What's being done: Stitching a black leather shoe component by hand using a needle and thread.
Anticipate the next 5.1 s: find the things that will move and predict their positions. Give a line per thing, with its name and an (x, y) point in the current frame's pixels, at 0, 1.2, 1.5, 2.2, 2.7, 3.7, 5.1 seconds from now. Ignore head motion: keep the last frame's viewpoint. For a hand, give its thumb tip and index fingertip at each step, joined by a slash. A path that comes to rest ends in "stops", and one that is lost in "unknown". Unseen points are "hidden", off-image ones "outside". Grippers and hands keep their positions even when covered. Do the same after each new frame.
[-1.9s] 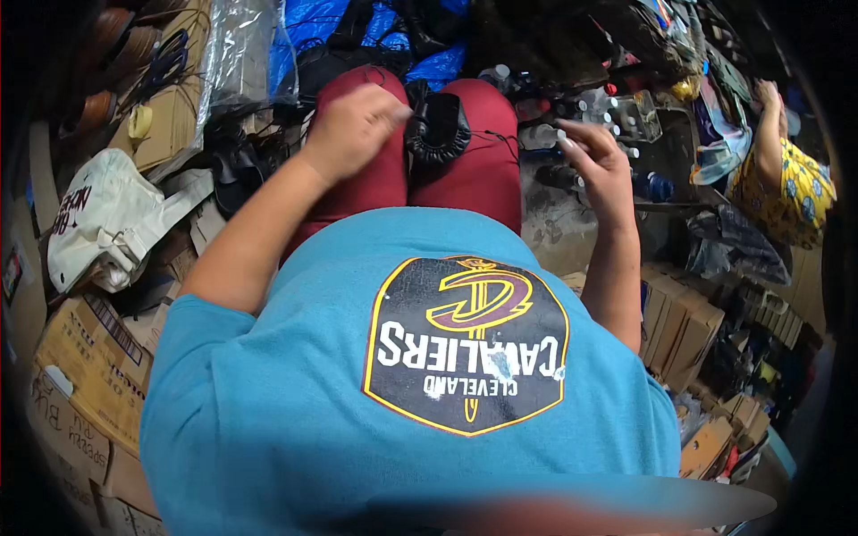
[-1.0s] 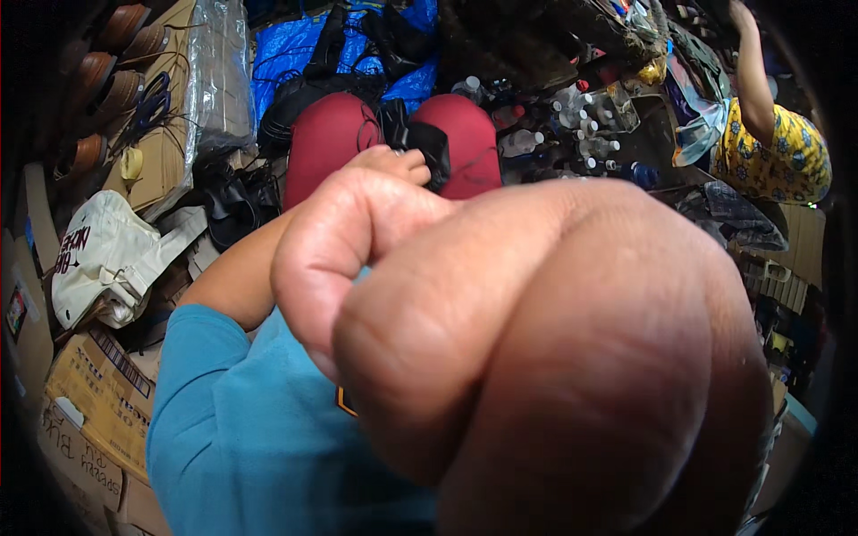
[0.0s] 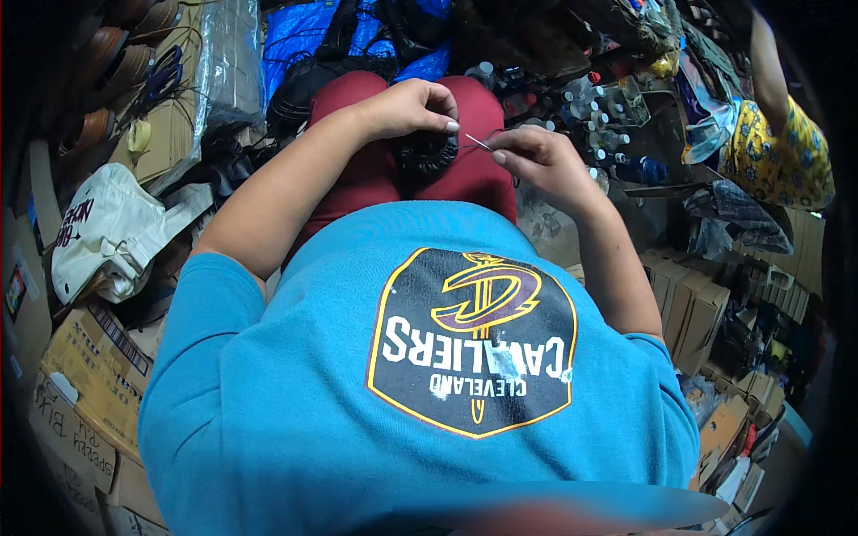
metal sewing needle: (479, 143) (465, 140) (460, 140) stops
metal sewing needle: hidden hidden hidden (431, 130) (438, 140) (437, 138) (377, 157)
black thread: (471, 149) (467, 127) (457, 133) (434, 150) (432, 151) (428, 154) (391, 124)
left hand: (458, 131)/(455, 123) (446, 137)/(461, 133) (446, 138)/(459, 131) (406, 138)/(419, 131) (417, 140)/(430, 135) (412, 135)/(424, 132) (355, 151)/(358, 147)
right hand: (496, 154)/(498, 159) (484, 144)/(472, 135) (471, 151)/(466, 141) (480, 165)/(464, 147) (491, 149)/(464, 142) (486, 153)/(465, 143) (487, 161)/(465, 145)

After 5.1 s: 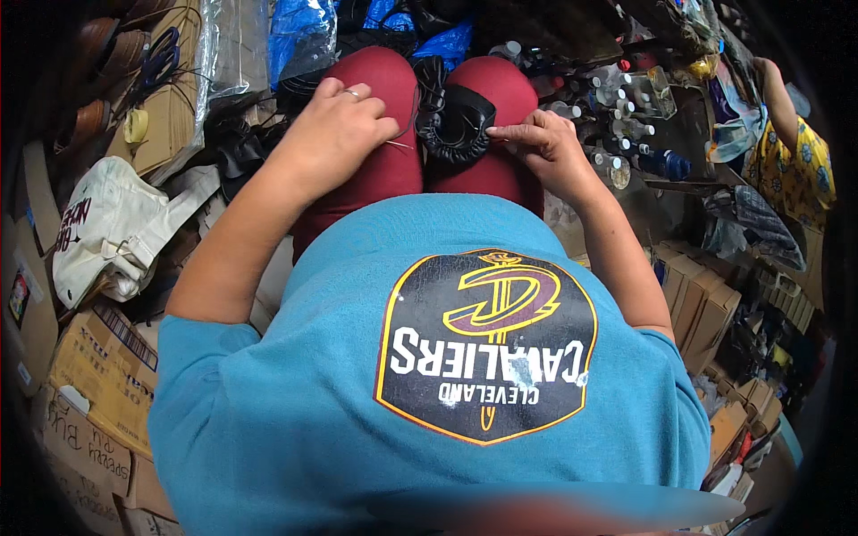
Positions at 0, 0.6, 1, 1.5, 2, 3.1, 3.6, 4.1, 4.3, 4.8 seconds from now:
metal sewing needle: (487, 131) (482, 131) (483, 131) (484, 130) (485, 130) (484, 109) (484, 111) hidden hidden hidden
metal sewing needle: (398, 143) (300, 72) (461, 116) (466, 127) (466, 127) (471, 108) (467, 113) (479, 118) (484, 121) (495, 126)
black thread: (414, 107) (374, 84) (437, 103) (359, 98) (357, 98) (493, 116) (495, 117) (499, 115) (496, 113) (505, 121)
left hand: (374, 137)/(378, 132) (288, 79)/(290, 66) (431, 124)/(445, 115) (436, 127)/(455, 124) (436, 128)/(456, 124) (454, 106)/(463, 105) (436, 120)/(451, 106) (455, 125)/(462, 114) (456, 118)/(463, 110) (457, 114)/(459, 105)
right hand: (516, 151)/(494, 133) (511, 152)/(491, 134) (518, 150)/(495, 134) (519, 136)/(494, 127) (510, 136)/(492, 129) (504, 114)/(488, 105) (500, 129)/(487, 110) (494, 126)/(493, 116) (494, 126)/(500, 119) (515, 140)/(518, 138)

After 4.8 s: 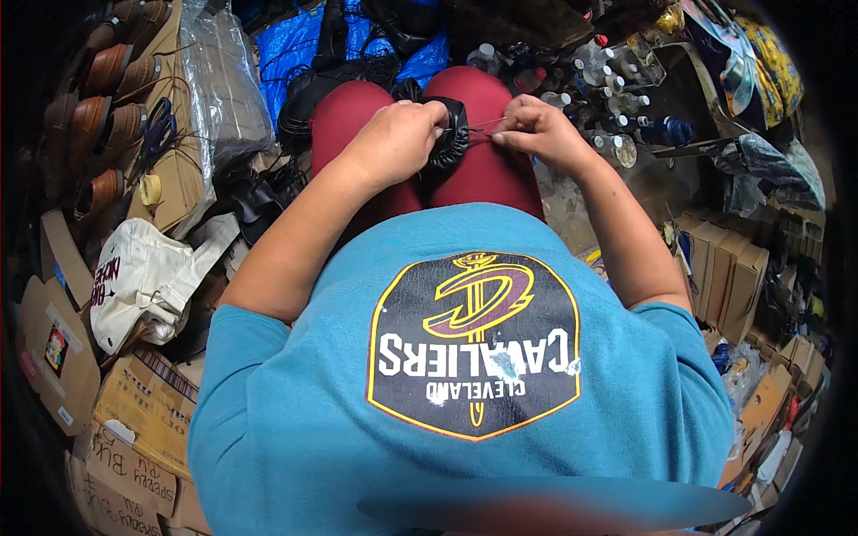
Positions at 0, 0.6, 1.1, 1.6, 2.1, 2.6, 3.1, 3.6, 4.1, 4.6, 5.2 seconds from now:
black leather shoe upper: (449, 135) (449, 140) (437, 132) (437, 132) (443, 141) (428, 129) (428, 129) (428, 129) (435, 139) (437, 139) (435, 150)
metal sewing needle: hidden hidden (412, 134) hidden hidden hidden hidden (318, 140) hidden hidden hidden
metal sewing needle: (479, 133) (496, 110) (506, 125) (515, 139) (524, 155) (524, 140) (525, 125) (525, 111) (468, 101) (467, 119) hidden
black thread: (485, 126) (483, 109) (458, 128) (472, 132) (491, 129) (449, 124) (390, 127) (394, 132) (467, 111) (470, 125) (473, 127)
left hand: (437, 129)/(437, 120) (455, 120)/(438, 122) (389, 137)/(393, 135) (368, 52)/(387, 56) (460, 103)/(450, 111) (357, 105)/(374, 103) unknown
right hand: (500, 142)/(503, 140) (508, 99)/(506, 88) (504, 128)/(499, 125) (496, 123)/(493, 122) (546, 158)/(541, 156) (508, 111)/(501, 120) (642, 152)/(642, 132) (526, 116)/(526, 125) (483, 97)/(478, 92) (479, 123)/(473, 115) (488, 127)/(475, 127)

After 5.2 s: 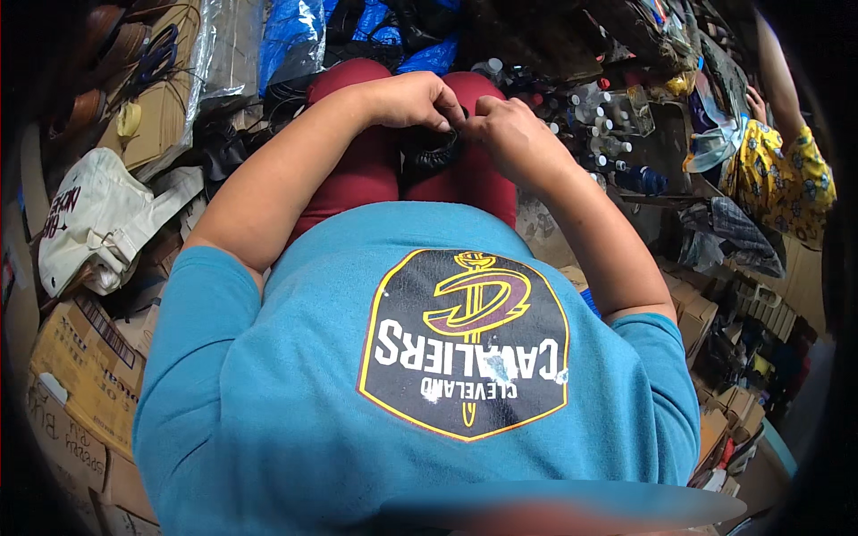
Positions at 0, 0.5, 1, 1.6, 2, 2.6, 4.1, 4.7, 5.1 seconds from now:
black leather shoe upper: (430, 146) (432, 127) (432, 127) (438, 123) (439, 126) (441, 130) (434, 140) stops
metal sewing needle: hidden hidden hidden hidden hidden hidden (474, 124) (537, 104) (475, 139)
black thread: (472, 133) (473, 135) (500, 128) (501, 140) (318, 125) (318, 125) (475, 137) (493, 122) (487, 125)
left hand: (444, 131)/(458, 126) (368, 132)/(352, 130) (343, 34)/(333, 74) (399, 152)/(408, 129) (413, 162)/(420, 147) (425, 140)/(425, 125) (447, 126)/(457, 124) (469, 131)/(472, 127) (451, 126)/(469, 127)
right hand: (484, 137)/(471, 133) (486, 140)/(489, 135) (562, 97)/(553, 134) (475, 106)/(470, 78) (453, 142)/(478, 120) (468, 124)/(481, 129) (481, 135)/(479, 113) (538, 132)/(534, 114) (501, 155)/(490, 140)

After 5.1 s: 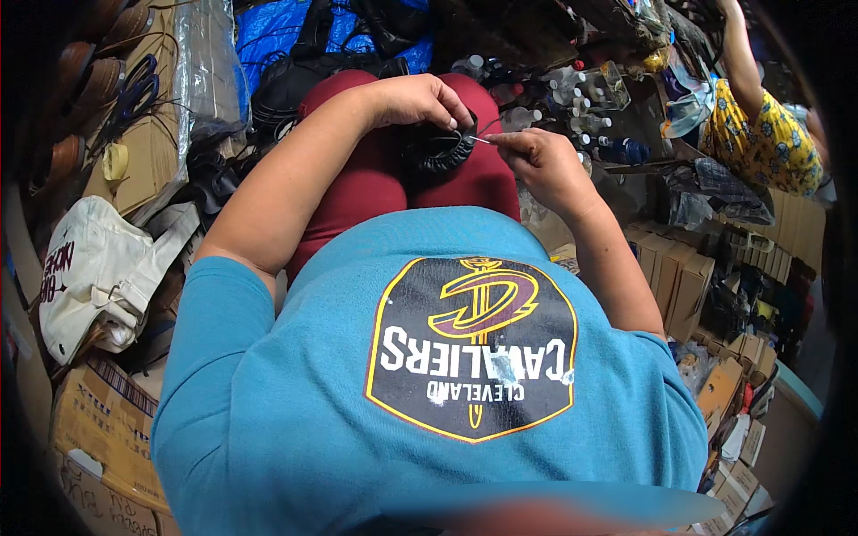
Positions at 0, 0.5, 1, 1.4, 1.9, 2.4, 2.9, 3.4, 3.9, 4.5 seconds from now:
metal sewing needle: hidden hidden hidden hidden hidden hidden (431, 156) (449, 138) (454, 142) (450, 149)
black thread: (491, 125) (490, 125) (491, 125) (494, 124) (484, 127) (444, 130) (333, 130) stops
left hand: (452, 129)/(468, 128) (446, 131)/(469, 129) (448, 130)/(468, 130) (455, 129)/(469, 129) (455, 135)/(469, 131) (437, 124)/(460, 113) (409, 153)/(421, 145) (426, 139)/(444, 132) (432, 143)/(449, 138) (429, 159)/(438, 150)
right hand: (506, 151)/(493, 138) (502, 151)/(488, 142) (492, 155)/(483, 145) (491, 151)/(484, 141) (493, 148)/(478, 139) (486, 153)/(476, 139) (489, 171)/(472, 150) (490, 150)/(471, 142) (489, 152)/(470, 144) (483, 164)/(469, 149)

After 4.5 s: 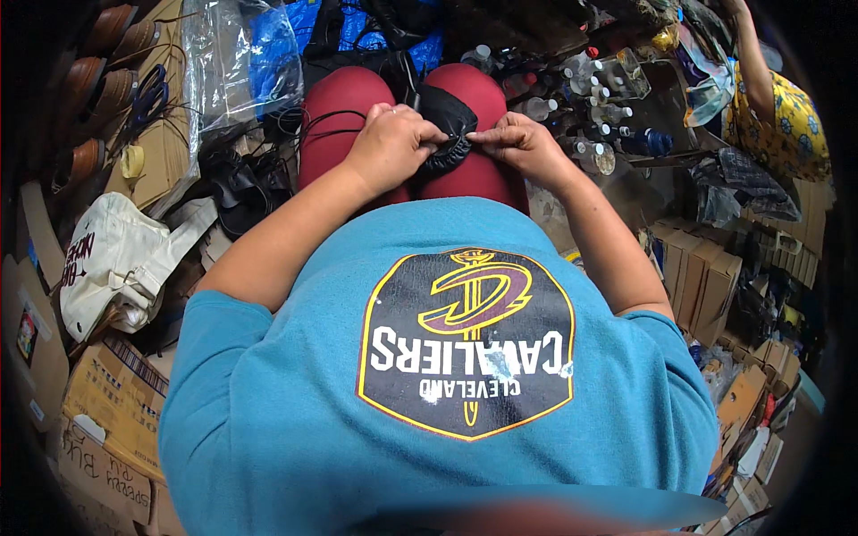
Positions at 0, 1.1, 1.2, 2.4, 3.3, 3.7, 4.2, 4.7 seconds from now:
metal sewing needle: (466, 137) (467, 106) (466, 104) (446, 115) hidden hidden (359, 115) hidden
metal sewing needle: (452, 138) (455, 103) (455, 102) (476, 116) hidden hidden hidden hidden
black thread: (332, 122) (330, 103) (330, 100) (336, 90) (336, 88) (339, 88) (382, 101) (336, 84)
left hand: (431, 149)/(439, 140) (435, 100)/(445, 99) (436, 97)/(446, 96) (437, 114)/(433, 109) (444, 116)/(447, 111) (443, 119)/(444, 113) (341, 116)/(343, 112) (477, 84)/(459, 87)
right hand: (487, 153)/(471, 138) (481, 113)/(468, 104) (481, 113)/(467, 104) (483, 121)/(489, 118) (490, 120)/(483, 116) (490, 125)/(486, 120) (506, 132)/(499, 131) (502, 123)/(488, 120)

